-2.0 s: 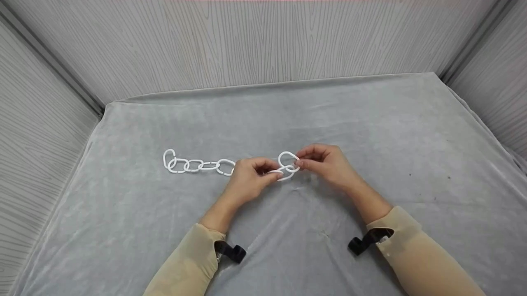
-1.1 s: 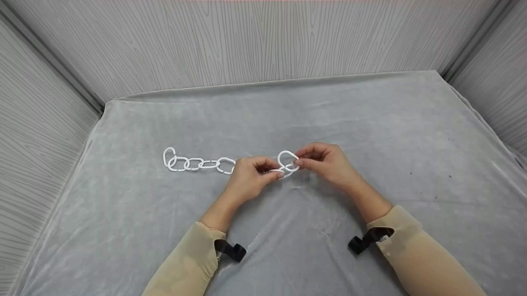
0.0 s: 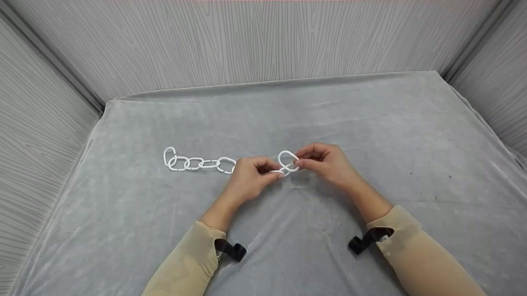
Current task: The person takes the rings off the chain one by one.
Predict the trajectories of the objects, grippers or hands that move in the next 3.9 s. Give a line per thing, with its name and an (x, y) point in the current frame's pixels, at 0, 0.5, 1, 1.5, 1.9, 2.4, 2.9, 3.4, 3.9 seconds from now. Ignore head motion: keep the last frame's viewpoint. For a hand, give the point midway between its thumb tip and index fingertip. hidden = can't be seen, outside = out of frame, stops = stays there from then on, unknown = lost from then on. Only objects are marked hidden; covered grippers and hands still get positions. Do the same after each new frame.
white plastic ring: (289, 160) (291, 157) (296, 150) (314, 137) (327, 133) (337, 134) (338, 137) stops
right hand: (293, 156) (295, 152) (301, 145) (319, 133) (330, 128) (338, 128) (340, 131) stops

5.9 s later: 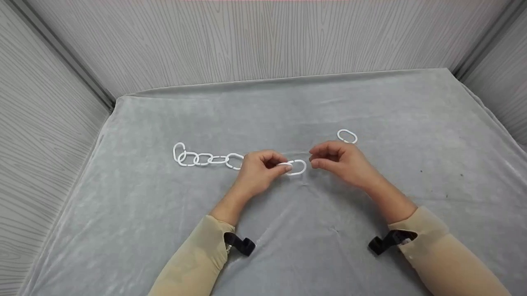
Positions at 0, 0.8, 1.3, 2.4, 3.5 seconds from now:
left hand: (286, 162) (286, 162) (287, 163) (286, 161) (276, 165)
right hand: (308, 155) (299, 162) (298, 163) (303, 158) (306, 156)

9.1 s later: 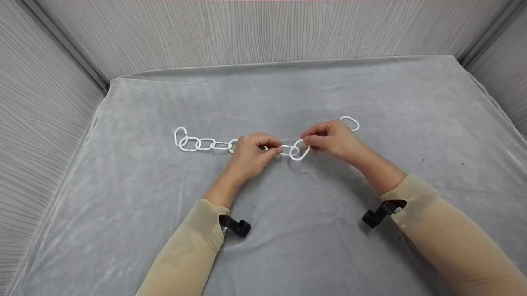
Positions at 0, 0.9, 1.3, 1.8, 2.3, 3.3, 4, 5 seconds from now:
white plastic ring: (300, 150) (297, 149) (296, 149) (296, 149) (297, 150) (296, 150) (297, 149) (322, 132)
right hand: (299, 136) (296, 135) (295, 134) (294, 134) (294, 134) (292, 134) (294, 133) (322, 119)

